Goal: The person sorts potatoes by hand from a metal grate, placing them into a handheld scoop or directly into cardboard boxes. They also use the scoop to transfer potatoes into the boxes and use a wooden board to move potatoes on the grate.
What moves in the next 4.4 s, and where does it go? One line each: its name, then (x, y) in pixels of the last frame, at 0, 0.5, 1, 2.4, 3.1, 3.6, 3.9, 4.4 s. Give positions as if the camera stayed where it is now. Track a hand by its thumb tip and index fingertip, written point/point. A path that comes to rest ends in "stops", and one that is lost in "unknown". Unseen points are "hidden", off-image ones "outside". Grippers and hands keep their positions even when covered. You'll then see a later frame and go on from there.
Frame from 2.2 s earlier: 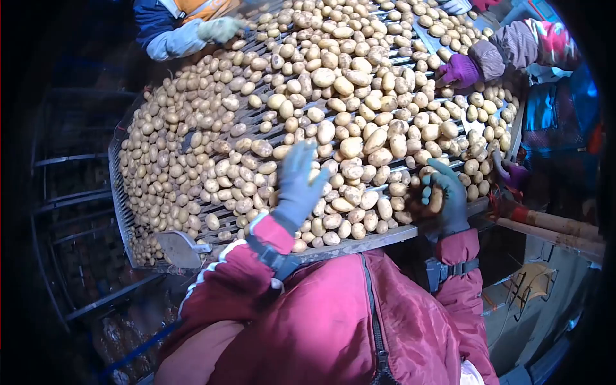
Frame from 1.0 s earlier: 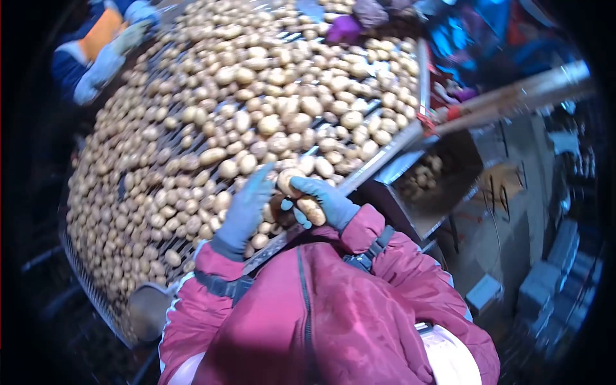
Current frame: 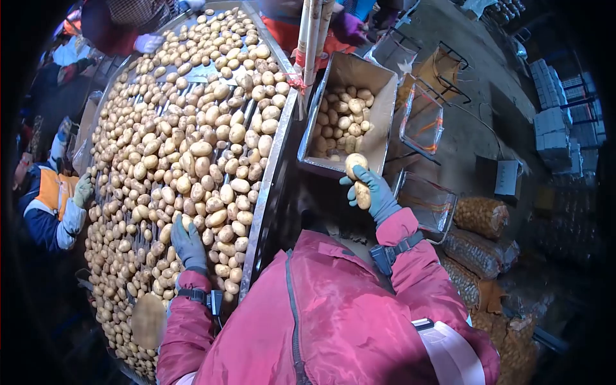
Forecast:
oblong potato: (363, 194) (414, 160) hidden hidden hidden hidden hidden hidden
oblong potato: hidden hidden hidden (224, 159) (231, 163) (341, 127) hidden hidden
round potato: hidden hidden hidden hidden (211, 160) (324, 112) hidden hidden
left hand: (192, 225)/(178, 215) (194, 229)/(179, 219) (198, 233)/(184, 224) (183, 187)/(176, 182) (197, 174)/(196, 165) (171, 229)/(157, 229) (206, 203)/(189, 194) (190, 286)/(173, 286)
right hand: (359, 168)/(347, 174) (415, 135)/(404, 135) (359, 116)/(352, 115) (206, 151)/(208, 160) (209, 150)/(205, 163) (325, 102)/(321, 111) (281, 120)/(280, 118) (211, 311)/(201, 305)

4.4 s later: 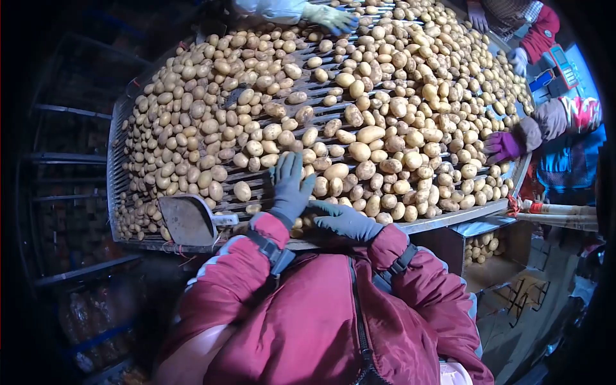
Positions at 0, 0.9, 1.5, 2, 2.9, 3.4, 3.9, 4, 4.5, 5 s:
oval potato: hidden hidden (395, 115) (435, 152) hidden hidden hidden hidden hidden hidden
round potato: hidden hidden (366, 169) (373, 145) hidden hidden hidden hidden hidden hidden
oval potato: hidden hidden hidden hidden hidden hidden (377, 192) (380, 199) (401, 215) (390, 216)
left hand: (300, 174)/(290, 154) (398, 162)/(394, 146) (375, 178)/(372, 161) (380, 144)/(374, 138) (309, 147)/(310, 141) (351, 163)/(345, 145) (321, 199)/(308, 175) (307, 192)/(303, 178) (331, 191)/(331, 176) (364, 184)/(362, 177)
right hand: (315, 228)/(306, 207) (419, 163)/(412, 158) (394, 113)/(393, 103) (438, 137)/(423, 137) (518, 240)/(517, 229) (364, 164)/(358, 159) (371, 178)/(361, 185) (376, 186)/(369, 190) (395, 194)/(382, 198) (380, 201)/(373, 193)

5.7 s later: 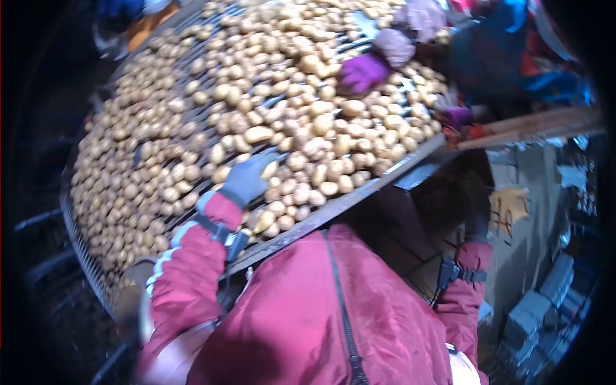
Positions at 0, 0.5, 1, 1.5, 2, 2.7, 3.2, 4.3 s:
oval potato: hidden (286, 191) (276, 194) (290, 200) (285, 194) (372, 205) hidden hidden
round potato: hidden hidden hidden (181, 162) (203, 150) (366, 178) hidden hidden
left hand: (266, 178)/(274, 159) (221, 198)/(207, 183) (244, 203)/(234, 190) (184, 165)/(175, 160) (209, 154)/(200, 142) (255, 167)/(249, 151) (254, 165)/(233, 146) (149, 265)/(133, 267)
right hand: (467, 190)/(468, 178) (272, 176)/(268, 185) (264, 181)/(255, 188) (274, 180)/(269, 187) (271, 188)/(261, 179) (367, 169)/(353, 176) (397, 161)/(398, 147) (280, 154)/(277, 155)

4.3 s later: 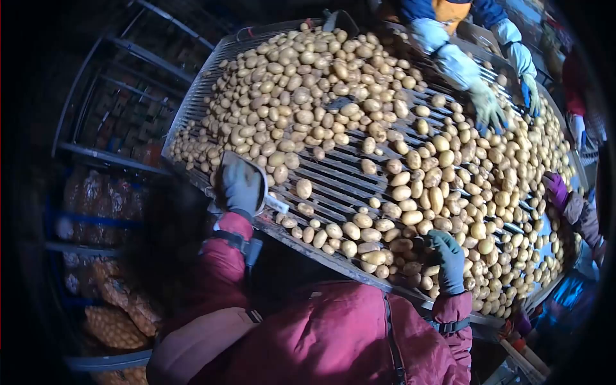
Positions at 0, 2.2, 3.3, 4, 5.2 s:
metal hand scoop: (248, 181) (160, 136) (169, 134) (169, 136) (201, 135)
left hand: (256, 176)/(242, 161) (155, 152)/(147, 141) (165, 148)/(158, 137) (162, 151)/(158, 139) (201, 151)/(204, 153)
right hand: (439, 238)/(434, 233) (289, 219)/(290, 208) (321, 223)/(328, 217) (305, 220)/(312, 213) (298, 214)/(303, 207)

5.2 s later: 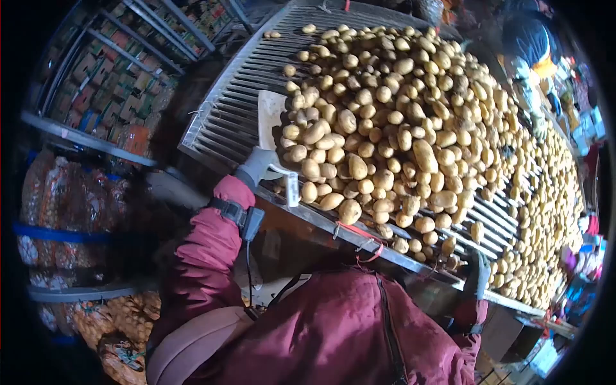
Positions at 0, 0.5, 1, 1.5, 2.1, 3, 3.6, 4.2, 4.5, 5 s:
metal hand scoop: (271, 123) (288, 123) (273, 131) (282, 133) (290, 134) (334, 184) (440, 195) (531, 218) (514, 184) (278, 146)
left hand: (278, 152)/(276, 154) (304, 168)/(292, 160) (278, 166)/(273, 158) (283, 185)/(269, 164) (295, 166)/(281, 152) (328, 171)/(337, 166) (451, 177)/(447, 172) (564, 217)/(540, 193) (534, 211)/(516, 178) (280, 146)/(273, 141)
right hand: (470, 258)/(470, 249) (321, 203)/(327, 196) (331, 221)/(330, 208) (289, 210)/(297, 195) (289, 209)/(292, 212) (370, 239)/(369, 233) (447, 240)/(444, 240) (507, 250)/(503, 253) (492, 243)/(489, 241) (308, 203)/(304, 198)

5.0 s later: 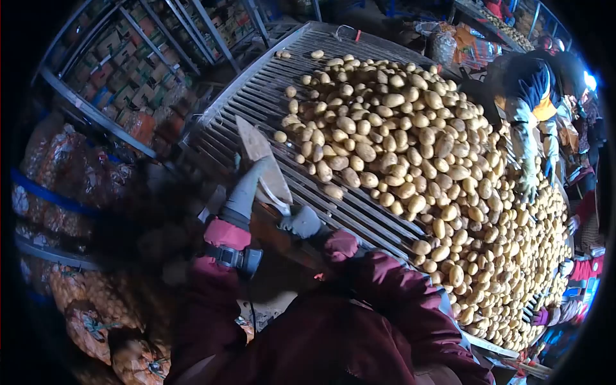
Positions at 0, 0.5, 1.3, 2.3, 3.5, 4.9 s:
metal hand scoop: (264, 159) (283, 143) (373, 169) (507, 190) (289, 117) (470, 157)
left hand: (264, 160)/(260, 154) (281, 138)/(288, 139) (377, 179)/(379, 180) (521, 198)/(509, 189) (296, 131)/(282, 125) (466, 192)/(458, 164)
right hand: (282, 215)/(281, 211) (289, 186)/(291, 182) (390, 234)/(391, 232) (485, 242)/(482, 239) (295, 164)/(294, 171) (463, 216)/(463, 215)

